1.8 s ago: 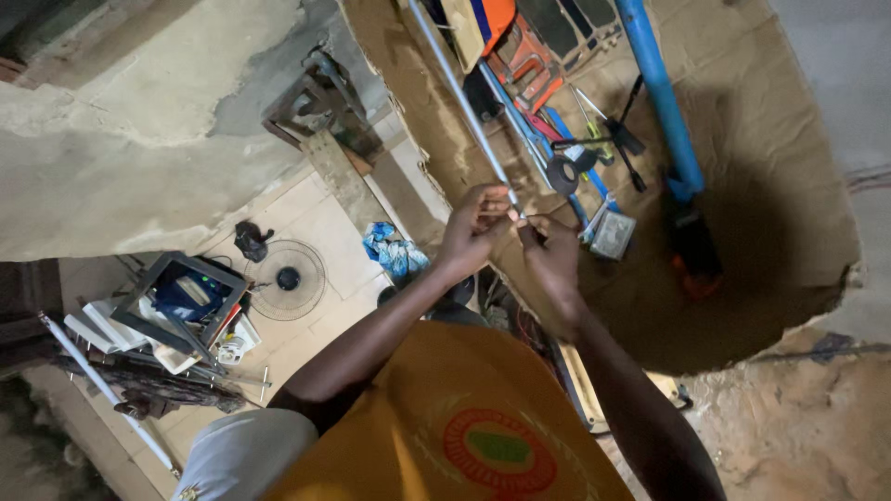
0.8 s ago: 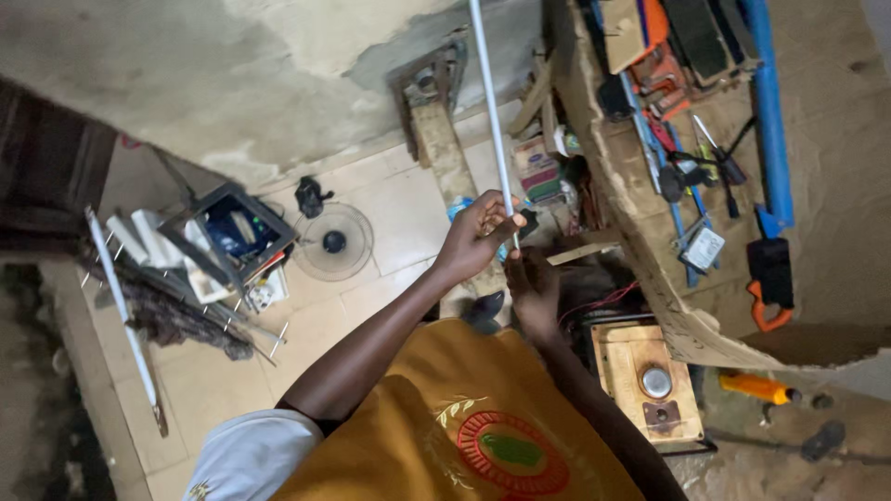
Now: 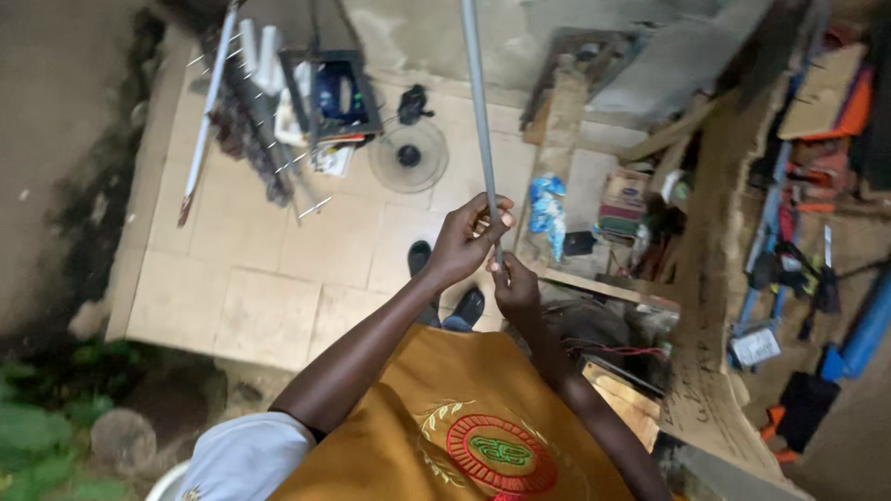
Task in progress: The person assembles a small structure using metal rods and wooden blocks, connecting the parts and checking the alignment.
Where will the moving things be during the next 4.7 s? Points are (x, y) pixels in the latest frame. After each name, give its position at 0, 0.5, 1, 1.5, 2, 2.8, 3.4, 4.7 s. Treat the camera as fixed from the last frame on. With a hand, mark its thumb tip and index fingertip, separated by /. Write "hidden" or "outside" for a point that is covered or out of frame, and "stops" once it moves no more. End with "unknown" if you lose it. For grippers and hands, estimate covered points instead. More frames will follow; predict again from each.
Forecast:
long grey metal rod: (482, 122) (347, 143) (195, 193) (101, 254) (76, 210) (45, 136) (134, 108) (243, 142)
left hand: (509, 220)/(509, 207) (392, 227)/(396, 218) (257, 258)/(263, 248) (177, 294)/(180, 278) (136, 256)/(139, 241) (103, 167)/(109, 162) (138, 198)/(139, 184) (223, 220)/(224, 215)
right hand: (495, 263)/(493, 266) (422, 270)/(424, 268) (324, 287)/(328, 283) (229, 301)/(231, 293) (235, 270)/(234, 263) (255, 222)/(255, 216) (233, 226)/(228, 227) (277, 199)/(283, 203)

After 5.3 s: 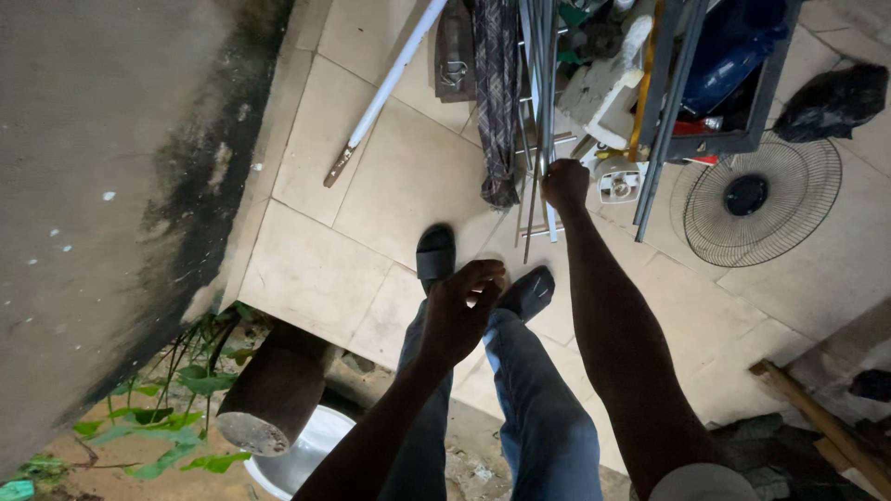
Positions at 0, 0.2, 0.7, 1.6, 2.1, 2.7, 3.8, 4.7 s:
long grey metal rod: (546, 90) (545, 102) (545, 68) stops
left hand: (497, 283)/(499, 265) (497, 284)/(499, 267) (527, 302)/(527, 289) (637, 496)/(648, 465) outside outside outside outside
right hand: (549, 175)/(546, 176) (552, 180)/(549, 170) (547, 214)/(548, 210) outside outside outside outside unknown

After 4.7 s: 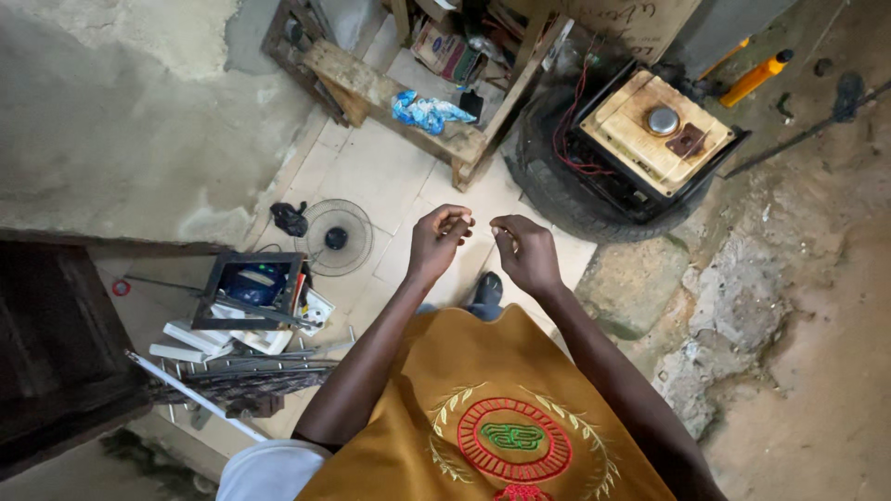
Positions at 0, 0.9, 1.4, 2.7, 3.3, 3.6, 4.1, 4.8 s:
left hand: (465, 220)/(470, 216) (508, 101)/(510, 97) (487, 33)/(489, 29) outside outside outside outside outside
right hand: (497, 229)/(493, 223) (538, 108)/(536, 103) (517, 38)/(514, 30) outside outside outside outside outside

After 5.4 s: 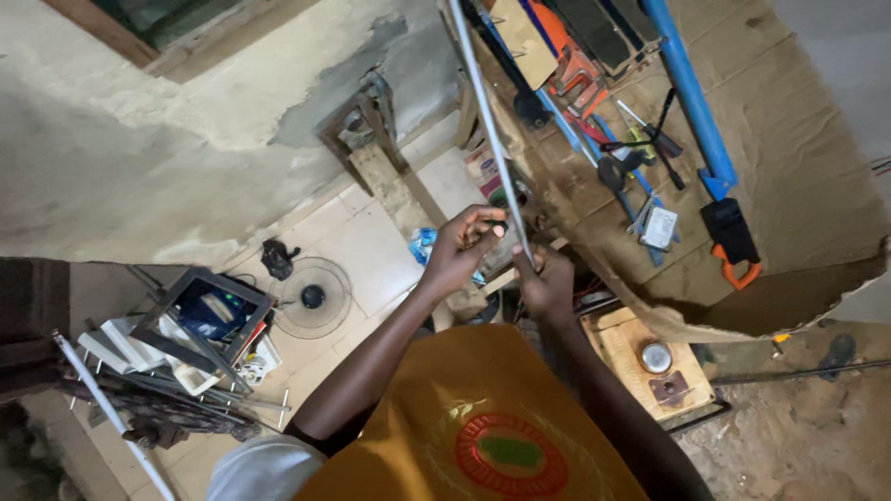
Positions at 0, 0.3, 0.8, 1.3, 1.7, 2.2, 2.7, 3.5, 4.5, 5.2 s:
long grey metal rod: (489, 122) (382, 163) (303, 238) (182, 413) outside outside outside outside outside outside
left hand: (499, 237)/(500, 218) (460, 252)/(457, 228) (395, 303)/(401, 289) (341, 413)/(343, 390) (279, 500)/(279, 472) outside outside outside outside outside
right hand: (519, 250)/(521, 265) (470, 299)/(472, 304) (424, 347)/(433, 346) (398, 409)/(401, 402) (356, 455)/(355, 443) outside outside outside outside outside

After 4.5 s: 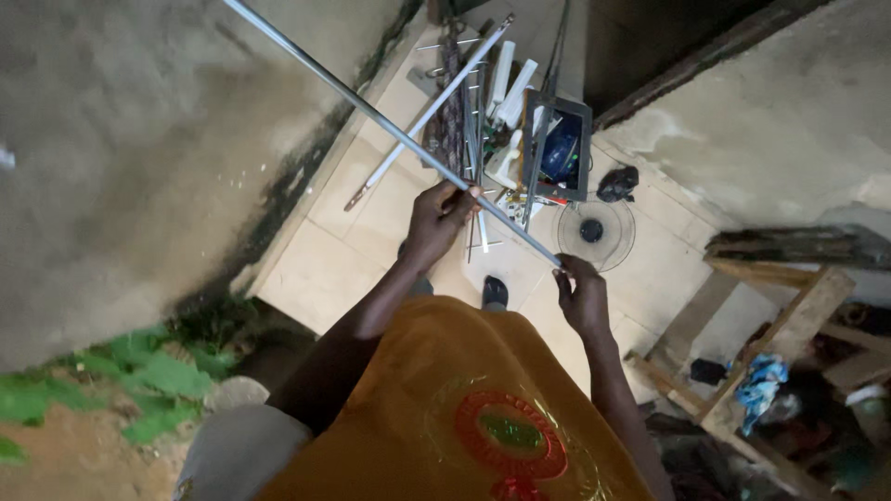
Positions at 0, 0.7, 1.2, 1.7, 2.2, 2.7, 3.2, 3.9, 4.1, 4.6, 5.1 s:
long grey metal rod: (393, 131) (497, 154) (482, 147) (477, 145) (476, 135) stops
left hand: (476, 192)/(478, 196) (505, 241)/(506, 237) (489, 232)/(489, 225) (475, 225)/(477, 220) (474, 225)/(474, 221) (485, 217)/(486, 211) (540, 203)/(542, 199) (527, 215)/(529, 213) (545, 239)/(546, 237) (628, 357)/(628, 352) (641, 482)/outside
right hand: (559, 270)/(561, 256) (538, 293)/(535, 285) (498, 233)/(501, 235) (487, 201)/(487, 206) (491, 200)/(489, 197) (502, 208)/(496, 207) (562, 183)/(541, 191) (521, 260)/(543, 244) (534, 277)/(554, 266) (608, 401)/(633, 379) outside

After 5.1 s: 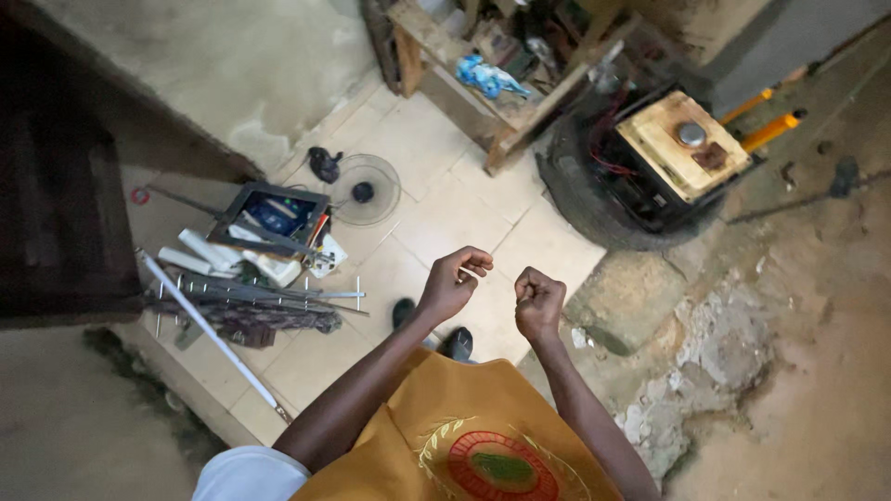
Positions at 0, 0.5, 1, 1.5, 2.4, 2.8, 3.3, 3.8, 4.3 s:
left hand: (472, 279)/(489, 262) (512, 259)/(521, 268) (537, 194)/(544, 226) (506, 153)/(518, 174) (600, 57)/(600, 54) outside outside outside outside
right hand: (532, 297)/(522, 297) (567, 288)/(558, 285) (540, 218)/(541, 194) (499, 180)/(491, 157) (584, 49)/(583, 20) outside outside outside outside

